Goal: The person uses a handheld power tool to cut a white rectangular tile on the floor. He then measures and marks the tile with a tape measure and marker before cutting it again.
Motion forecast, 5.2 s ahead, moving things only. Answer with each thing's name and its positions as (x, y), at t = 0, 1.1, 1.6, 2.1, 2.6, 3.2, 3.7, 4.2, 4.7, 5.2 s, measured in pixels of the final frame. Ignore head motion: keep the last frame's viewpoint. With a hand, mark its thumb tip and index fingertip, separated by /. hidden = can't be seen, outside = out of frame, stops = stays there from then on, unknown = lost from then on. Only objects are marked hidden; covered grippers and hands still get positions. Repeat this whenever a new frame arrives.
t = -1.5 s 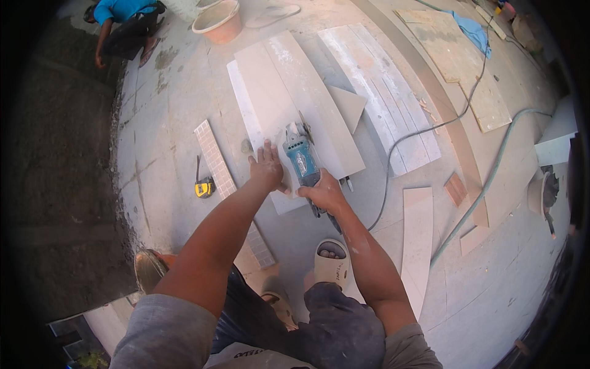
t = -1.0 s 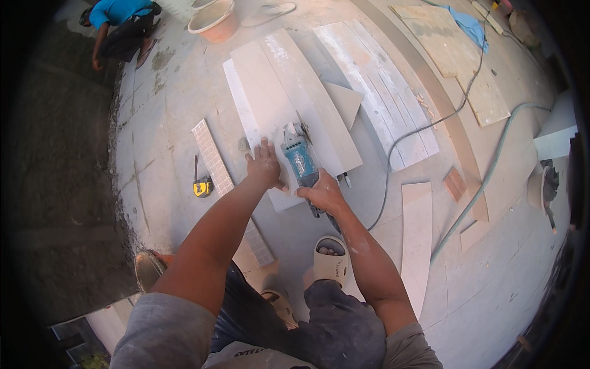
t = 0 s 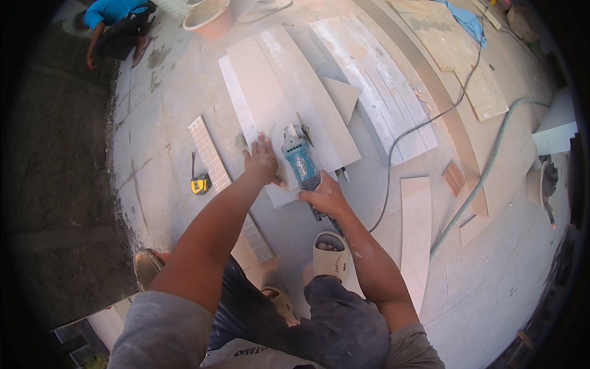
blue angle grinder: (301, 164) (303, 169) (305, 172) (305, 174) (307, 177) (310, 182) (311, 185) (311, 187) (315, 192) (323, 210)
right hand: (300, 198)/(317, 179) (302, 204)/(320, 182) (304, 207)/(320, 188) (304, 209)/(320, 187) (307, 214)/(323, 191) (309, 218)/(324, 195) (313, 221)/(326, 198) (312, 221)/(326, 202) (315, 227)/(329, 207) (321, 242)/(335, 219)

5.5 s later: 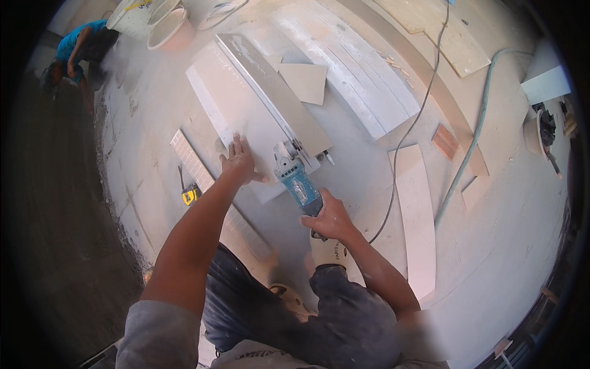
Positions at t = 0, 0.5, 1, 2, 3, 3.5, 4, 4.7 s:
blue angle grinder: (298, 182) (294, 178) (296, 180) (298, 184) (298, 184) (300, 122) (270, 95) (325, 27)
right hand: (303, 220)/(317, 196) (300, 214)/(313, 193) (301, 217)/(313, 196) (303, 219)/(316, 191) (302, 219)/(316, 196) (307, 170)/(325, 141) (280, 135)/(297, 108) (333, 50)/(344, 32)

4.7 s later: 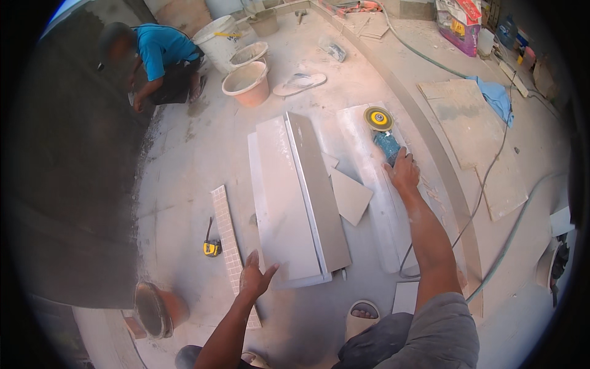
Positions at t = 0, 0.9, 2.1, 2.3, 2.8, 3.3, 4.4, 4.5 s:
long white rectangular tile: (284, 196) (284, 197) (276, 229) (273, 231) (297, 239) (308, 225) (320, 233) (320, 233)
black marker with white cap: (344, 273) (344, 273) (361, 300) (369, 282) (329, 238) (345, 201) (354, 250) (352, 250)
left hand: (278, 266)/(252, 250) (303, 213)/(266, 208) (259, 234)/(258, 245) (253, 239)/(255, 251) (286, 251)/(296, 259) (326, 243)/(335, 247) (225, 258)/(213, 242) (226, 257)/(214, 241)
right hand: (386, 167)/(402, 151) (391, 171)/(407, 158) (372, 312)/(374, 313) (372, 295)/(372, 296) (342, 245)/(348, 249) (355, 205)/(365, 208) (378, 249)/(381, 248) (376, 254)/(378, 253)

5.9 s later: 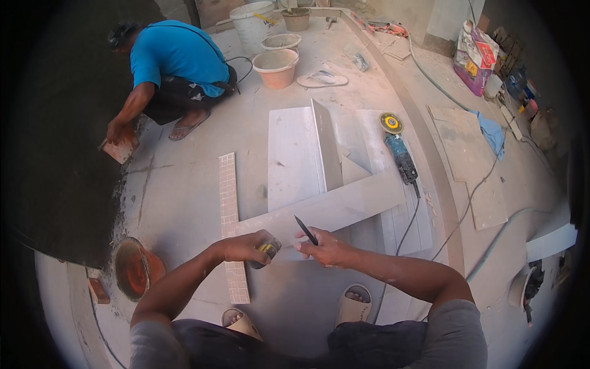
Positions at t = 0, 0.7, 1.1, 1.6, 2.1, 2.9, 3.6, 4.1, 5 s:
yellow tape measure: (265, 250) (218, 254) (225, 238) (233, 240) (231, 239) (238, 240) (234, 241) stops
black marker with white cap: (308, 232) (405, 169) (397, 163) (376, 133) (393, 148) (324, 181) (318, 186) (317, 186) (340, 176)
left hand: (266, 259)/(273, 244) (237, 247)/(232, 256) (241, 224)/(230, 232) (245, 228)/(236, 232) (245, 226)/(234, 231) (240, 236)/(242, 230) (246, 229)/(237, 236) stops
right hand: (298, 246)/(300, 241) (389, 177)/(393, 182) (394, 171)/(401, 171) (376, 142)/(369, 138) (391, 147)/(388, 141) (312, 183)/(313, 185) (308, 194)/(311, 196) (306, 195)/(309, 196) (328, 175)/(330, 184)

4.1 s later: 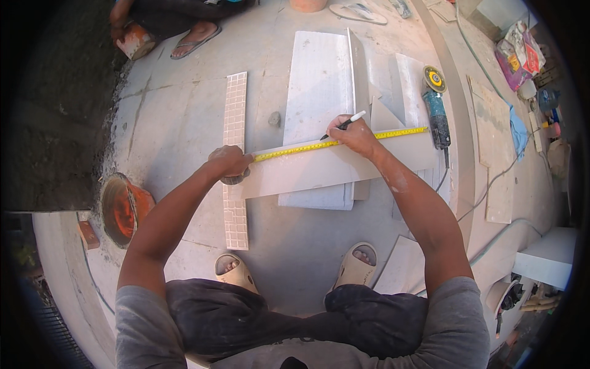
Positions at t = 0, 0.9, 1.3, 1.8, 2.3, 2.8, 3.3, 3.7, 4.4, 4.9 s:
yellow tape measure: (234, 175) (233, 176) (235, 207) (234, 216) (235, 216) (235, 216) (235, 216) (236, 221) (188, 177) (193, 184)
black marker with white cap: (344, 125) (373, 120) (447, 149) (440, 158) (375, 156) (349, 169) (348, 169) (378, 156) (425, 212) (420, 257)
left hand: (250, 161)/(237, 167) (250, 162)/(238, 169) (254, 188)/(240, 196) (251, 198)/(236, 206) (251, 199)/(240, 205) (251, 200)/(241, 204) (249, 198)/(239, 205) (254, 209)/(249, 213) (200, 176)/(190, 169) (194, 172)/(186, 158)
right hand: (330, 132)/(332, 134) (360, 115)/(359, 125) (439, 152)/(437, 157) (433, 161)/(431, 167) (362, 156)/(360, 163) (337, 175)/(336, 178) (336, 175)/(334, 178) (364, 149)/(358, 157) (414, 215)/(416, 223) (411, 266)/(417, 268)

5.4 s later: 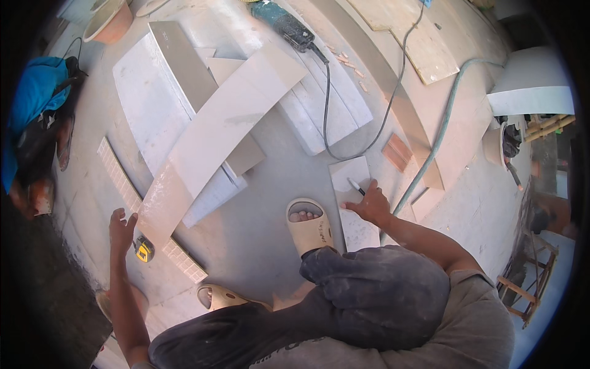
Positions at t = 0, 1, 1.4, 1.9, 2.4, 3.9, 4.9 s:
long white rectangular tile: (216, 133) (216, 133) (221, 129) (230, 126) (226, 133) (182, 157) (182, 157)
black marker with white cap: (359, 188) (385, 142) (341, 152) (255, 170) (221, 46) (115, 116) (259, 185)
small angled tile offcut: (224, 69) (224, 69) (224, 69) (224, 69) (231, 69) (126, 193) (192, 185)
left hand: (132, 216)/(121, 210) (136, 214)/(128, 206) (175, 227)/(141, 187) (186, 228)/(155, 178) (187, 227)/(160, 178) (122, 248)/(158, 166) (197, 218)/(174, 156)
right hand: (343, 207)/(373, 186) (378, 160)/(388, 158) (332, 161)/(340, 159) (260, 171)/(257, 153) (233, 52)/(235, 50) (112, 176)/(120, 168) (256, 201)/(263, 201)

